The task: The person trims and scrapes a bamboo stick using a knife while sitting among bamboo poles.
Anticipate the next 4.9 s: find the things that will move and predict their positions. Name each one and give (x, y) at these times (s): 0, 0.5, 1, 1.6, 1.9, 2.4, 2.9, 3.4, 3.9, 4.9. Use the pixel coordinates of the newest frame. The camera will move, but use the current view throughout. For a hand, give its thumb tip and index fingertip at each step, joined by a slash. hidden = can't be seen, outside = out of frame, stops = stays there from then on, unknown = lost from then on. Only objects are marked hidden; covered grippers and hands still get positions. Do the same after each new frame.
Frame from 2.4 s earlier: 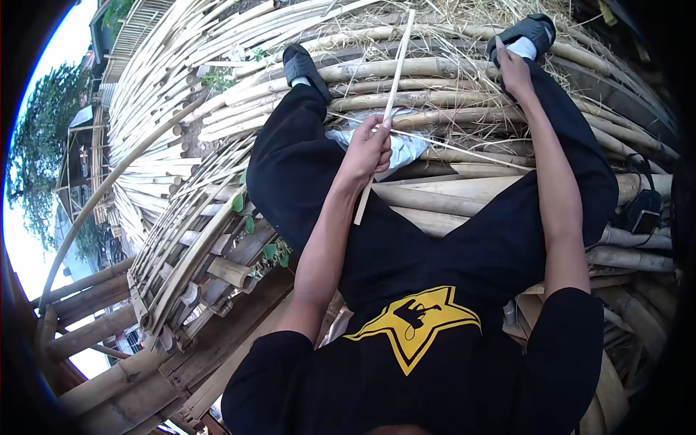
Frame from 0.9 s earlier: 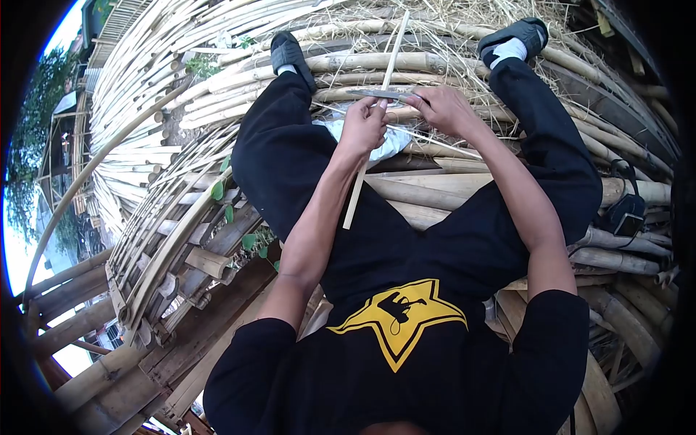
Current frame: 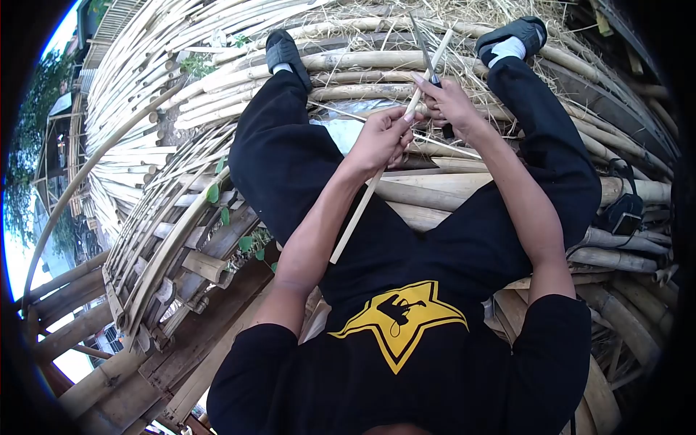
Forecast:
thin bamboo strip: (391, 146) (375, 139) (367, 143) (392, 167) (372, 154) (368, 162) (355, 162) (364, 163) (366, 165) (366, 158)
knife with black handle: (432, 74) (401, 105) (462, 60) (426, 76) (418, 85) (411, 102) (470, 60) (411, 106) (415, 98) (401, 103)
left hand: (411, 115)/(421, 122) (391, 107)/(394, 115) (381, 114)/(390, 114) (411, 109)/(420, 115) (397, 101)/(404, 105) (396, 107)/(402, 116) (369, 101)/(382, 106) (388, 107)/(390, 118) (390, 109)/(389, 117) (389, 106)/(396, 112)
right hand: (418, 78)/(418, 95) (411, 112)/(424, 121) (462, 59)/(467, 72) (414, 84)/(421, 97) (423, 93)/(438, 101) (421, 107)/(436, 117) (470, 60)/(476, 71) (417, 110)/(430, 116) (420, 101)/(436, 104) (411, 107)/(424, 112)

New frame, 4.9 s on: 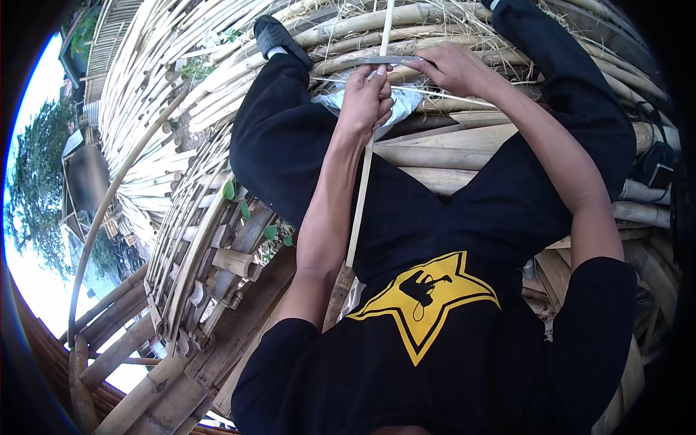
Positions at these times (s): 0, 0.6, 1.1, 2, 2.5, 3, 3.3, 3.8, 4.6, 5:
thin bamboo strip: (372, 126) (388, 127) (404, 82) (363, 88) (379, 89) (371, 82) (372, 91) (354, 84) (377, 103) (378, 89)
knife with black handle: (400, 61) (422, 33) (474, 3) outside (397, 58) (413, 17) (394, 61) outside (455, 9) (436, 6)
left hand: (385, 67)/(394, 72) (406, 71)/(415, 76) (408, 72)/(421, 88) (364, 71)/(374, 80) (385, 67)/(391, 79) (370, 68)/(383, 77) (375, 74)/(383, 83) (352, 75)/(362, 86) (381, 87)/(389, 89) (383, 83)/(393, 90)
right hand: (411, 63)/(429, 66) (400, 36)/(414, 53) outside/(458, 16) outside/(466, 12) (410, 62)/(422, 66) (424, 22)/(439, 34) (406, 66)/(420, 72) outside (455, 12)/(470, 24) (438, 6)/(456, 23)

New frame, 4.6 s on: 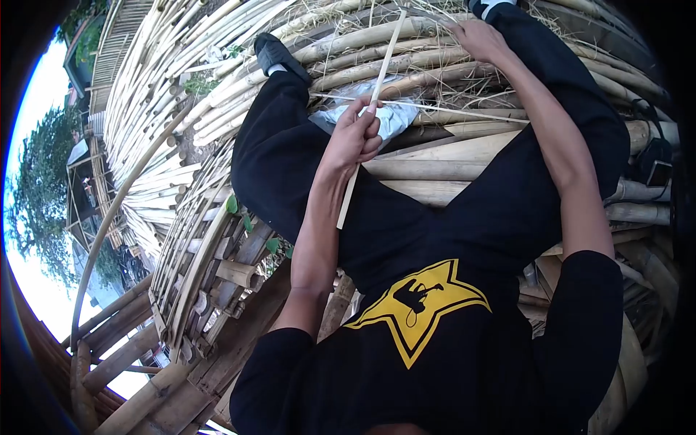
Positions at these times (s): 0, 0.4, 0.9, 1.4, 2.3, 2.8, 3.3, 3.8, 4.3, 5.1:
thin bamboo strip: (370, 120) (370, 106) (356, 137) (355, 164) (365, 142) (360, 141) (352, 144) (366, 141) (366, 127) (361, 123)
knife with black handle: (446, 22) (427, 20) (406, 36) (468, 36) (431, 32) (389, 68) (426, 13) (405, 42) (386, 67) (451, 29)
left hand: (373, 104)/(381, 106) (375, 100)/(385, 106) (358, 129)/(366, 143) (355, 164)/(363, 176) (390, 79)/(400, 91) (377, 78)/(384, 88) (368, 81)/(378, 88) (392, 70)/(400, 76) (379, 77)/(381, 81) (378, 79)/(388, 87)
right hand: (445, 25)/(461, 35) (428, 20)/(447, 36) (412, 40)/(438, 59) (461, 33)/(475, 51) (412, 26)/(419, 50) (402, 74)/(412, 78) (434, 16)/(449, 30) (409, 40)/(427, 59) (395, 68)/(417, 77) (449, 26)/(469, 44)

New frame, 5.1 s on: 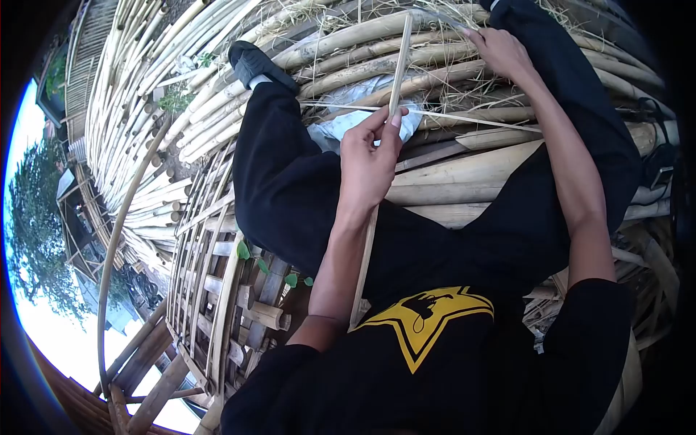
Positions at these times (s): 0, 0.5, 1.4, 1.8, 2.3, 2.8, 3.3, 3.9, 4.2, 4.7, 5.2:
thin bamboo strip: (381, 171) (386, 145) (408, 162) (392, 156) (395, 173) (392, 164) (410, 134) (412, 115) (408, 124) (394, 137) (408, 125)
knife with black handle: (463, 30) (431, 62) (422, 76) (418, 71) (425, 65) (415, 66) (430, 71) (433, 45) (421, 90) (454, 27) (420, 94)
left hand: (397, 117)/(407, 121) (381, 62)/(401, 74) (415, 102)/(425, 96) (399, 94)/(415, 93) (399, 106)/(413, 112) (403, 105)/(412, 104) (428, 110)/(424, 88) (425, 106)/(435, 110) (416, 104)/(430, 108) (402, 119)/(407, 132) (416, 111)/(424, 114)
right hand: (463, 28)/(482, 47) (436, 68)/(459, 88) (436, 88)/(455, 99) (434, 83)/(458, 97) (438, 71)/(453, 70) (430, 77)/(450, 88) (429, 86)/(441, 98) (447, 58)/(462, 65) (439, 99)/(449, 101) (457, 43)/(468, 50) (434, 100)/(449, 103)

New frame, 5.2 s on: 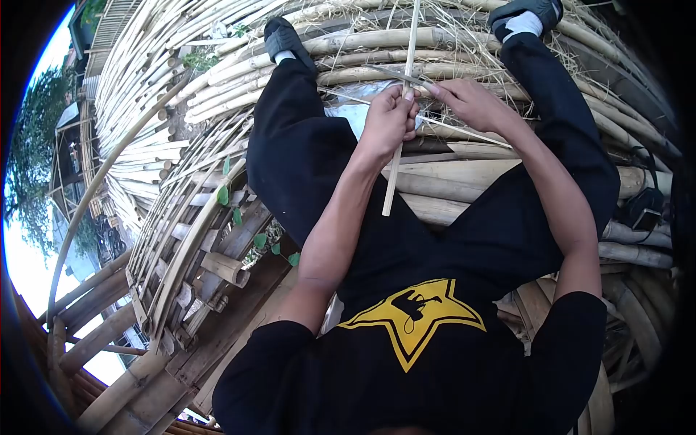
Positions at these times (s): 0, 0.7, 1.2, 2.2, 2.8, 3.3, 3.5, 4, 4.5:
thin bamboo strip: (406, 103) (382, 100) (409, 101) (398, 97) (398, 97) (425, 122) (416, 100) (405, 98) (398, 99)
knife with black handle: (422, 84) (479, 33) (420, 94) (420, 80) (475, 35) (440, 66) (432, 68) (415, 90) (475, 31)
left hand: (415, 92)/(421, 97) (390, 98)/(396, 101) (409, 100)/(416, 109) (395, 86)/(405, 94) (397, 93)/(407, 103) (431, 102)/(437, 109) (422, 97)/(427, 103) (409, 94)/(413, 102) (407, 91)/(415, 94)
right hand: (433, 88)/(446, 99) (479, 33)/(481, 41) (427, 97)/(437, 103) (428, 87)/(440, 92) (476, 33)/(485, 51) (425, 76)/(434, 88) (427, 75)/(438, 93) (425, 91)/(442, 100) (473, 30)/(483, 48)

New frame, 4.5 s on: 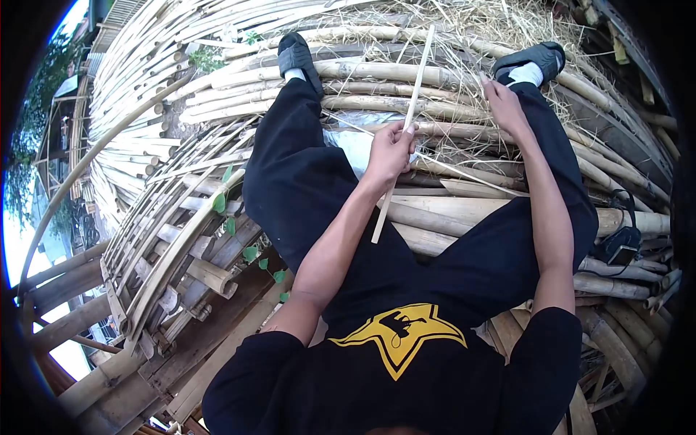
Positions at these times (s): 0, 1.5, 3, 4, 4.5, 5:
thin bamboo strip: (406, 134) (410, 149) (416, 155) (411, 149) (427, 166) (422, 170)
knife with black handle: (483, 78) (486, 87) (464, 92) (437, 116) (484, 85) (472, 101)
left hand: (416, 128)/(421, 131) (419, 133)/(422, 130) (427, 134)/(433, 136) (418, 113)/(425, 124) (437, 127)/(442, 138) (446, 124)/(450, 137)
right hand: (482, 78)/(487, 94) (484, 88)/(491, 100) (457, 87)/(458, 107) (446, 121)/(455, 128) (468, 79)/(470, 97) (451, 103)/(458, 110)

